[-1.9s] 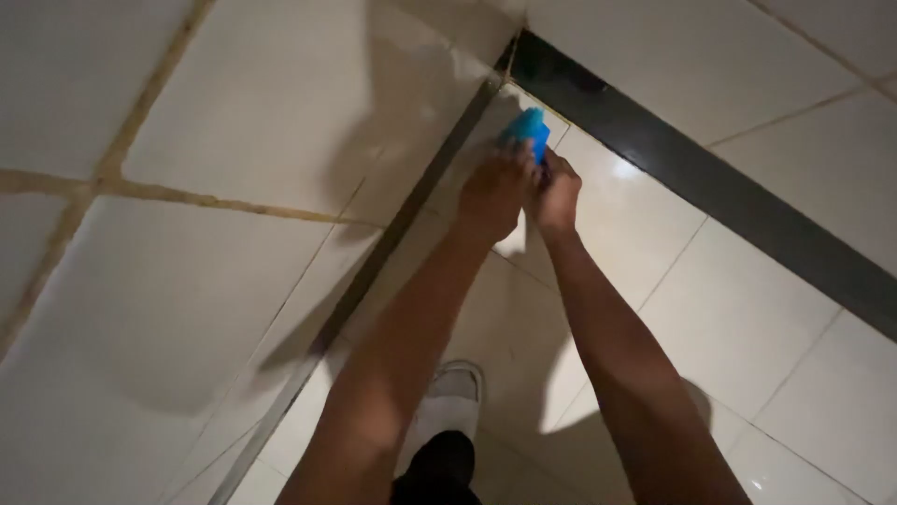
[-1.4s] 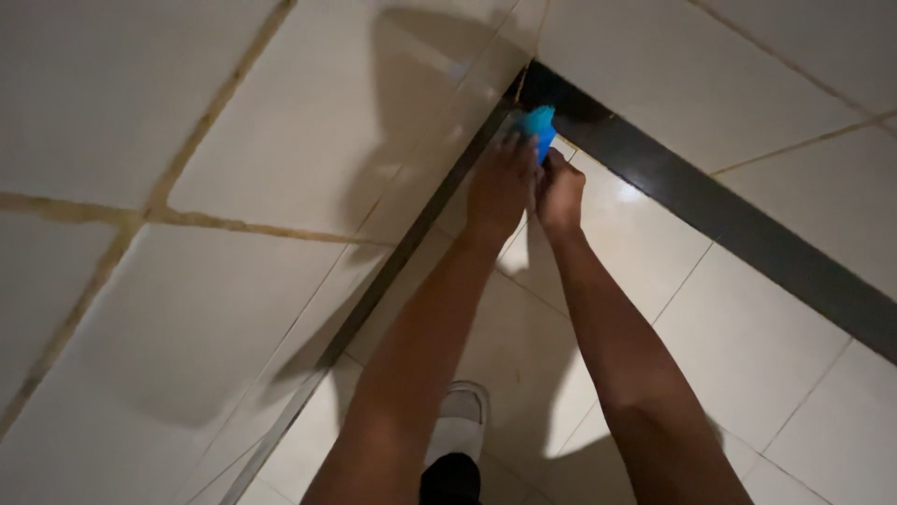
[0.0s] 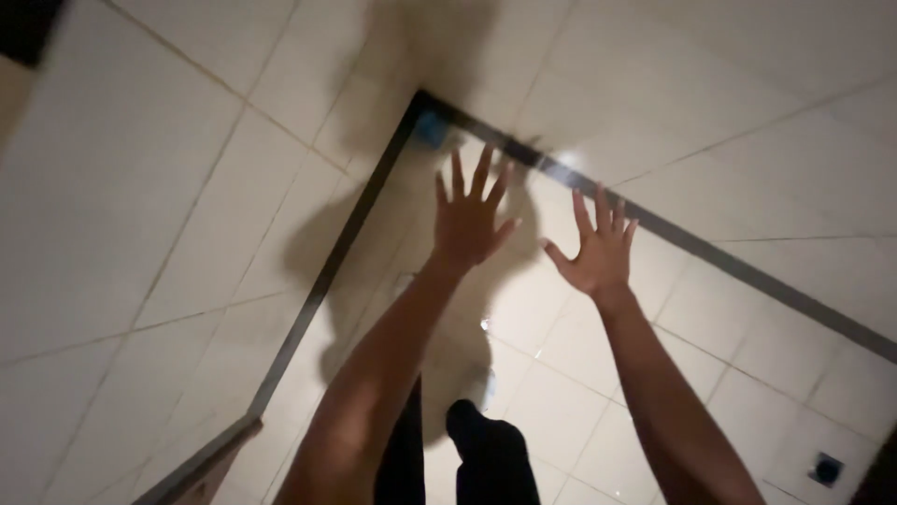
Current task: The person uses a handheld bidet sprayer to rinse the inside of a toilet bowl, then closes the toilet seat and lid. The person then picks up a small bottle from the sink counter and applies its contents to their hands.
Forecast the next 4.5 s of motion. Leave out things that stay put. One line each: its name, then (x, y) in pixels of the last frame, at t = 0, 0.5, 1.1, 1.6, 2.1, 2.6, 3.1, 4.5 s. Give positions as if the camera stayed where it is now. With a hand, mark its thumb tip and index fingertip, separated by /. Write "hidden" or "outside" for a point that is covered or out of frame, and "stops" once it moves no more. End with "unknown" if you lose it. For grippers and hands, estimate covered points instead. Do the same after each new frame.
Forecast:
left hand: (518, 222)/(504, 160) (588, 320)/(587, 251) (624, 359)/(634, 283) (558, 292)/(579, 224) (530, 276)/(556, 212) (534, 321)/(567, 260) (546, 401)/(591, 343) (719, 414)/(754, 354)
right hand: (543, 245)/(577, 190) (637, 357)/(698, 301) (699, 398)/(774, 361) (625, 352)/(697, 327) (595, 341)/(668, 321) (592, 425)/(671, 420) outside outside

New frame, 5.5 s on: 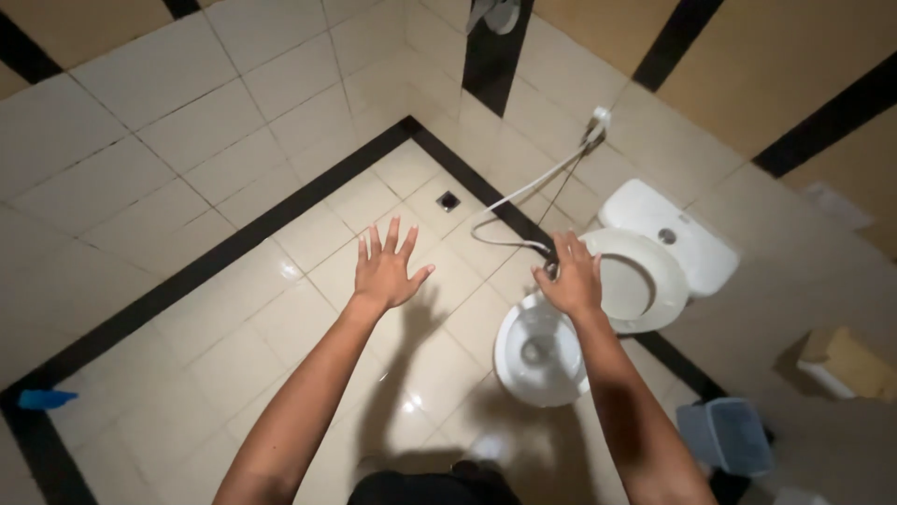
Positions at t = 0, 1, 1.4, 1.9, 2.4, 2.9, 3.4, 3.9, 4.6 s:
white handheld bidet sprayer: (596, 126) (596, 126) (596, 126) (596, 126) (629, 225) (624, 227) (621, 222) (614, 217) (602, 233)
left hand: (432, 269)/(413, 225) (548, 248)/(532, 209) (587, 239)/(573, 203) (634, 239)/(639, 199) (630, 238)/(646, 205) (608, 235)/(632, 205) (603, 243)/(618, 211) (598, 242)/(614, 208) (586, 249)/(597, 219)
right hand: (534, 269)/(556, 231) (617, 250)/(634, 214) (621, 239)/(642, 206) (635, 231)/(657, 198) (634, 227)/(647, 209) (630, 230)/(642, 210) (628, 226)/(634, 207) (624, 217)/(631, 201) (610, 233)/(617, 217)

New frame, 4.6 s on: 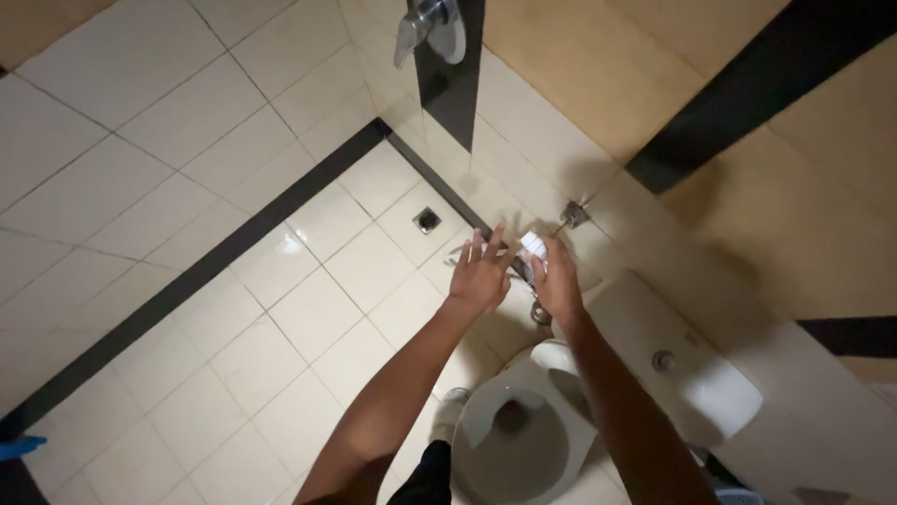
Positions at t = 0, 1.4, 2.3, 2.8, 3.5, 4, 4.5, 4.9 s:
white handheld bidet sprayer: (535, 248) (527, 469) outside outside outside outside outside outside
left hand: (505, 279)/(518, 241) (498, 380)/(504, 362) (453, 496)/(467, 481) (461, 492)/(476, 472) (534, 477)/(548, 447) (527, 495)/(544, 463) outside/(540, 481) outside/(548, 479)
right hand: (533, 257)/(542, 237) (513, 399)/(506, 363) outside/(482, 503) outside/(500, 495) (555, 482)/(556, 449) (549, 496)/(552, 476) outside/(556, 487) outside/(560, 491)

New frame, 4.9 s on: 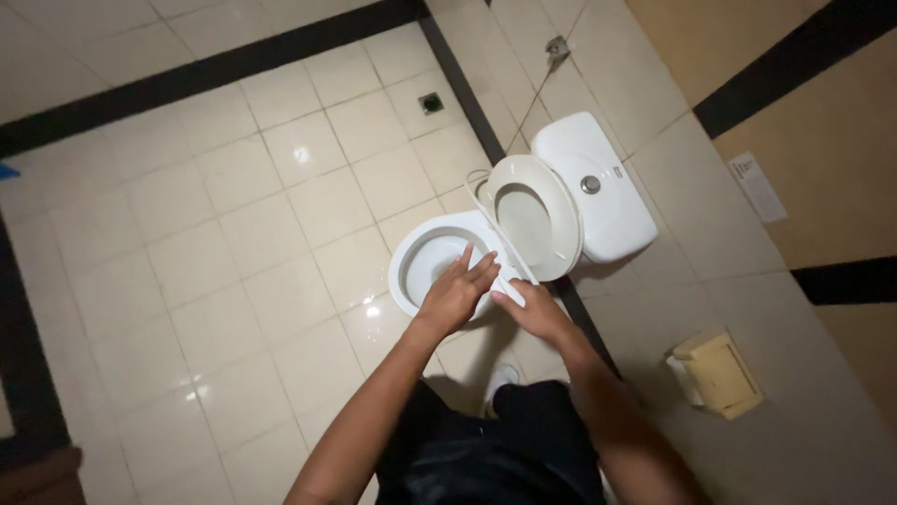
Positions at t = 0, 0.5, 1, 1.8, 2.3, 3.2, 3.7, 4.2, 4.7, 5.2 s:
white handheld bidet sprayer: (509, 290) (519, 296) (521, 303) (518, 305) (514, 305) (510, 299) (513, 288) (518, 278) (521, 273) (516, 266)
left hand: (478, 289)/(496, 266) (490, 294)/(505, 273) (493, 300)/(506, 280) (494, 305)/(504, 283) (488, 304)/(498, 282) (481, 298)/(493, 276) (484, 290)/(495, 267) (490, 281)/(498, 256) (494, 275)/(503, 253) (488, 269)/(495, 244)
right hand: (495, 294)/(500, 286) (505, 301)/(510, 293) (507, 309)/(511, 293) (505, 312)/(511, 302) (500, 313)/(511, 304) (497, 307)/(510, 297) (501, 296)/(511, 290) (506, 285)/(516, 282) (510, 280)/(519, 279) (503, 272)/(514, 268)

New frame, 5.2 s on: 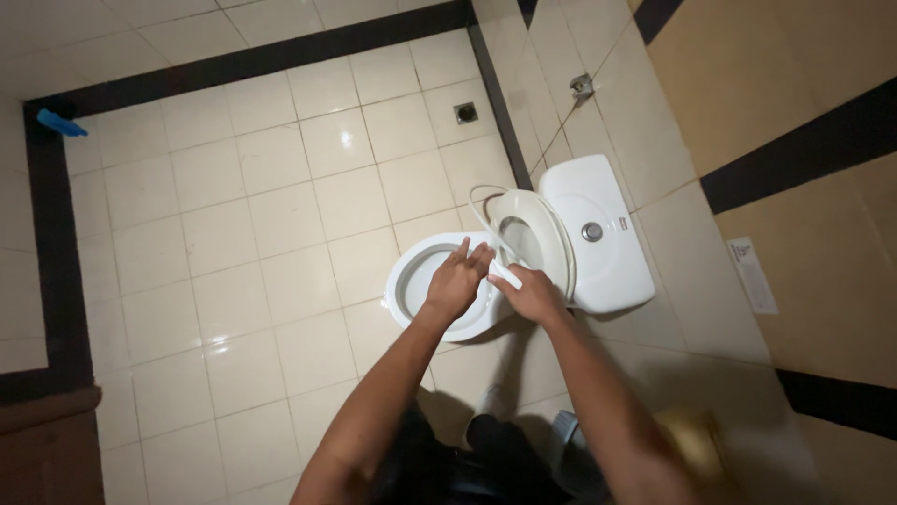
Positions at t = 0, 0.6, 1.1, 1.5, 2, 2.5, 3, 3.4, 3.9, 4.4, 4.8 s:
white handheld bidet sprayer: (505, 275) (476, 265) (457, 264) (473, 258) (498, 255) (502, 262) (503, 266) (489, 262) (453, 251) (447, 253) (446, 255)
left hand: (477, 272)/(489, 250) (450, 260)/(462, 240) (428, 256)/(449, 237) (445, 252)/(462, 233) (473, 252)/(484, 231) (476, 260)/(488, 240) (477, 263)/(489, 242) (464, 260)/(476, 240) (423, 251)/(440, 231) stops
right hand: (490, 278)/(504, 277) (459, 269)/(476, 271) (440, 265)/(457, 265) (457, 261)/(472, 263) (485, 257)/(496, 259) (490, 266)/(498, 267) (491, 268)/(499, 266) (477, 264)/(486, 265) (437, 253)/(449, 252) stops

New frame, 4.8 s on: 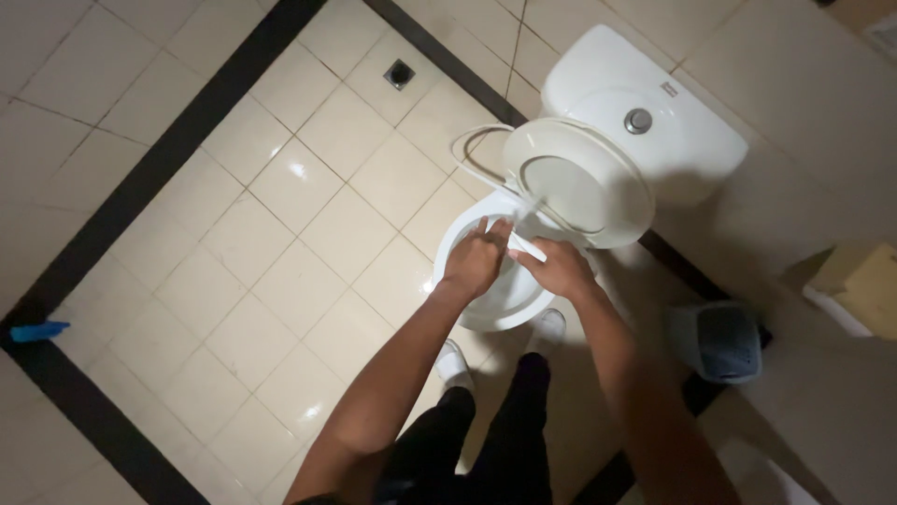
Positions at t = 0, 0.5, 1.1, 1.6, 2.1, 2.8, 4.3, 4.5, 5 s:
white handheld bidet sprayer: (527, 248) (526, 243) (531, 246) (539, 253) (540, 259) (496, 271) (508, 319) (514, 327) (520, 348)
left hand: (498, 251)/(506, 223) (496, 249)/(507, 222) (504, 249)/(511, 228) (511, 257)/(522, 234) (511, 261)/(521, 240) (474, 277)/(473, 250) (485, 323)/(491, 296) (491, 330)/(498, 302) (492, 345)/(504, 321)
right hand: (512, 255)/(523, 250) (512, 250)/(521, 240) (517, 253)/(529, 247) (526, 257)/(538, 253) (528, 262)/(535, 259) (483, 278)/(499, 272) (494, 327)/(511, 320) (502, 334)/(515, 331) (505, 356)/(518, 350)

